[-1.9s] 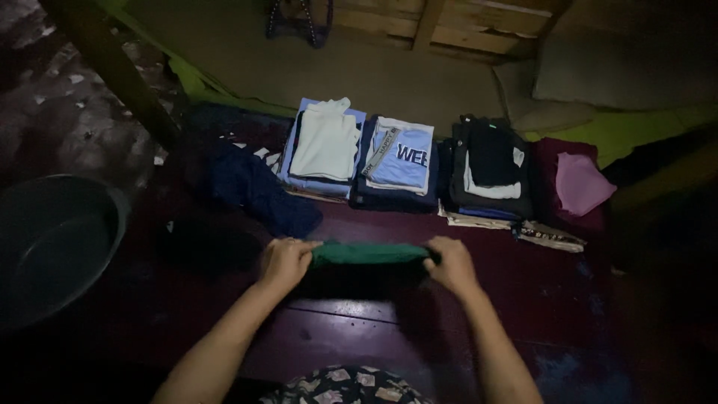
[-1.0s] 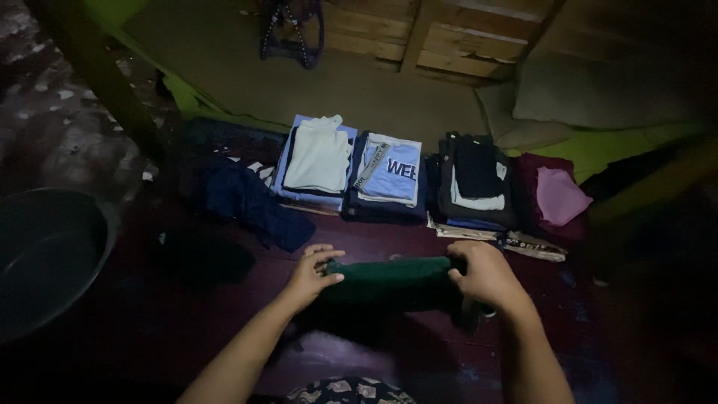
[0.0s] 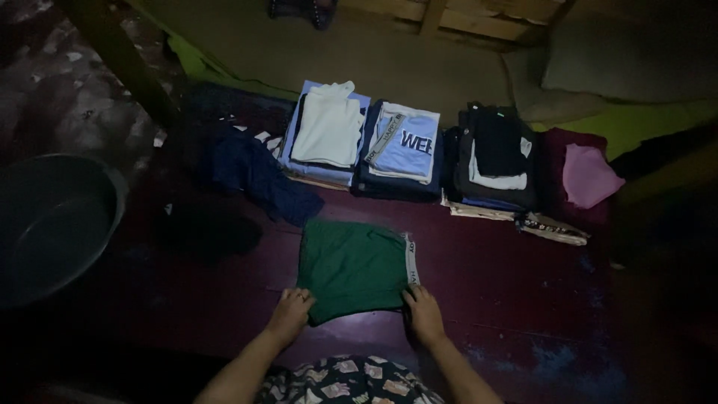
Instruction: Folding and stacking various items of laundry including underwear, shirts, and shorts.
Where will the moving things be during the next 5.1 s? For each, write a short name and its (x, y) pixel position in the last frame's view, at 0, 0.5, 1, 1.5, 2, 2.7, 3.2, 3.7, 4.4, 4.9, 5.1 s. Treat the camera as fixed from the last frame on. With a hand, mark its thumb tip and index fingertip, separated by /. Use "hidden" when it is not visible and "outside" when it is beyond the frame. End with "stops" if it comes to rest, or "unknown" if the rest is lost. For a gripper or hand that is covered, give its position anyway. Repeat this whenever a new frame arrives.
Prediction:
green boxer briefs: (357, 267) (357, 260) (357, 255) (357, 255) (335, 245) (329, 244) (335, 247) (332, 248) (341, 262) (390, 219) (414, 151)
left hand: (305, 312)/(317, 300) (314, 268)/(309, 277) (338, 285)/(346, 283) (349, 307)/(357, 277) (316, 231)/(325, 249) (311, 258)/(308, 237) (328, 242)/(327, 219) (321, 241)/(312, 220) (331, 254)/(328, 266) (371, 215)/(360, 217) (394, 155)/(381, 136)
right hand: (413, 306)/(401, 289) (404, 295)/(410, 284) (401, 283)/(410, 279) (405, 278)/(425, 282) (325, 280)/(324, 257) (319, 273)/(327, 248) (327, 279)/(350, 250) (331, 275)/(348, 252) (355, 268)/(350, 245) (409, 225)/(406, 199) (434, 169)/(431, 134)

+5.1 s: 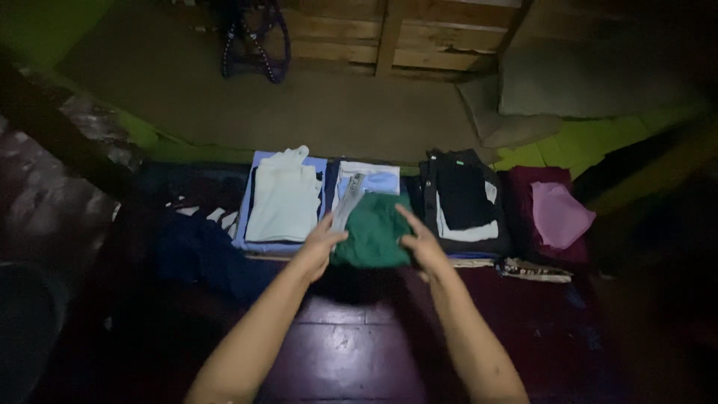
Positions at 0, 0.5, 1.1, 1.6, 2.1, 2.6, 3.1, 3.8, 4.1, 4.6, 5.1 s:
green boxer briefs: (372, 228) (365, 198) stops
navy blue shorts: (208, 258) (208, 258) (208, 258) (210, 258) (223, 257) (281, 298) (303, 306) (303, 364) (314, 364) (322, 350) (324, 343)
left hand: (354, 231)/(340, 208) (345, 214)/(337, 196) (365, 223)/(358, 202) (250, 264)/(249, 253) (230, 258)/(216, 258) (254, 267)/(258, 254) (263, 279)/(268, 271) (306, 311)/(307, 284) (300, 329)/(302, 299) (256, 318)/(265, 302) (252, 325)/(248, 311)
right hand: (397, 246)/(389, 206) (387, 222)/(390, 201) (368, 207)/(378, 192) (355, 256)/(354, 239) (348, 319)/(339, 302) (339, 299)/(335, 290) (350, 292)/(352, 278) (299, 345)/(303, 290) (313, 322)/(297, 307) (369, 278)/(371, 269) (410, 270)/(399, 252)

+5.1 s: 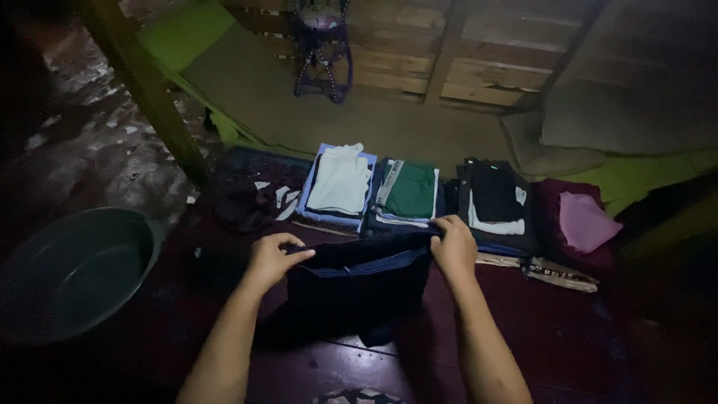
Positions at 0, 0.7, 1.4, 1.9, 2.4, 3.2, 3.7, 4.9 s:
navy blue shorts: (359, 281) (354, 271) (353, 230) (343, 293) (349, 289) (349, 290) (347, 290) (340, 275)
left hand: (306, 255)/(303, 246) (276, 221)/(291, 208) (282, 236)/(290, 230) (299, 341)/(297, 335) (314, 318)/(315, 309) (317, 299)/(324, 293) (312, 287)/(319, 283) (321, 226)/(322, 212)
right hand: (437, 239)/(429, 223) (448, 242)/(435, 227) (433, 244)/(432, 229) (412, 339)/(407, 341) (333, 356)/(330, 318) (340, 334)/(329, 320) (339, 330)/(334, 316) (340, 282)/(342, 276)

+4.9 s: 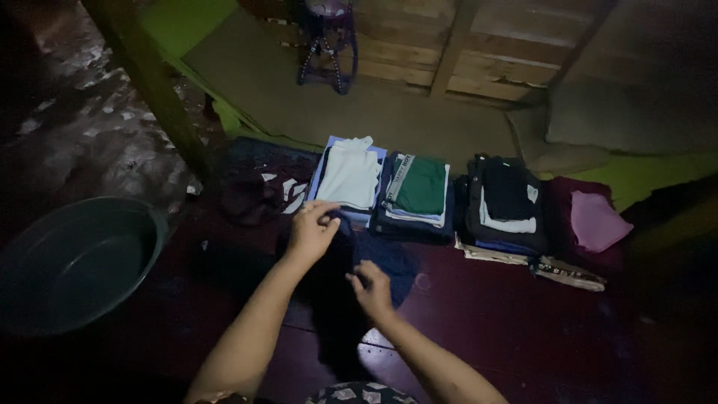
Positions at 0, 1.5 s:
navy blue shorts: (353, 269) (389, 278)
left hand: (336, 219)/(337, 205) (347, 259)/(358, 269)
right hand: (351, 276)/(353, 270) (431, 210)/(436, 219)

